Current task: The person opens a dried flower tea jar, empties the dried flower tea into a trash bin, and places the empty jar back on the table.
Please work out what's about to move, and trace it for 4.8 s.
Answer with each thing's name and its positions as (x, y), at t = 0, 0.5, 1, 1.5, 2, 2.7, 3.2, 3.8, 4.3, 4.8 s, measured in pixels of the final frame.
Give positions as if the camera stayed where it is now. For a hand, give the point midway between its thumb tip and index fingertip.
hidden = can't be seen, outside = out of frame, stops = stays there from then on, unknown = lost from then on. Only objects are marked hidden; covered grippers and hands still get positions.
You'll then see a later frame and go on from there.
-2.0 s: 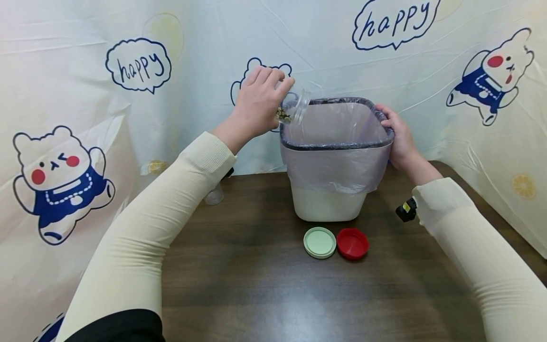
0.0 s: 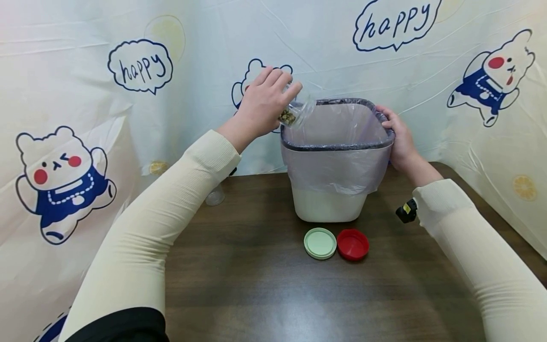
clear glass tea jar: (286, 103) (289, 103) (291, 102) (291, 102) (293, 102) (294, 102) (296, 102) (297, 103) stops
left hand: (280, 99) (282, 99) (285, 94) (287, 96) (287, 92) (289, 95) (289, 97) (291, 99) (294, 99) (297, 96)

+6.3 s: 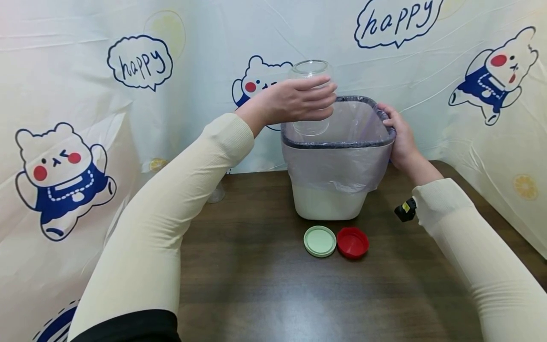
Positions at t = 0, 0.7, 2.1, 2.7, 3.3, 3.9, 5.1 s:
clear glass tea jar: (310, 97) (308, 89) (284, 67) (257, 78) (229, 102) (207, 129) (180, 176)
left hand: (308, 97) (313, 88) (277, 70) (252, 79) (225, 98) (202, 122) (170, 168)

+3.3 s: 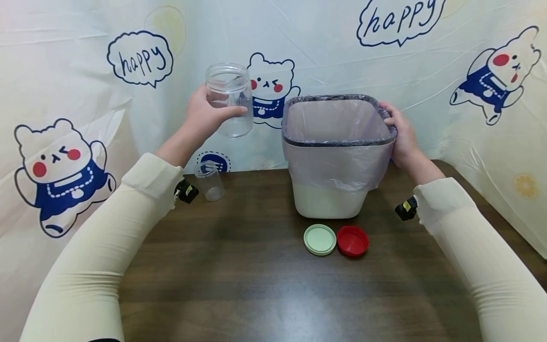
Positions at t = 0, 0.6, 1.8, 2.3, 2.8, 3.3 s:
clear glass tea jar: (231, 100) (208, 127) (180, 174) (177, 187) (179, 197) hidden
left hand: (226, 95) (203, 120) (170, 165) (167, 182) (170, 194) unknown

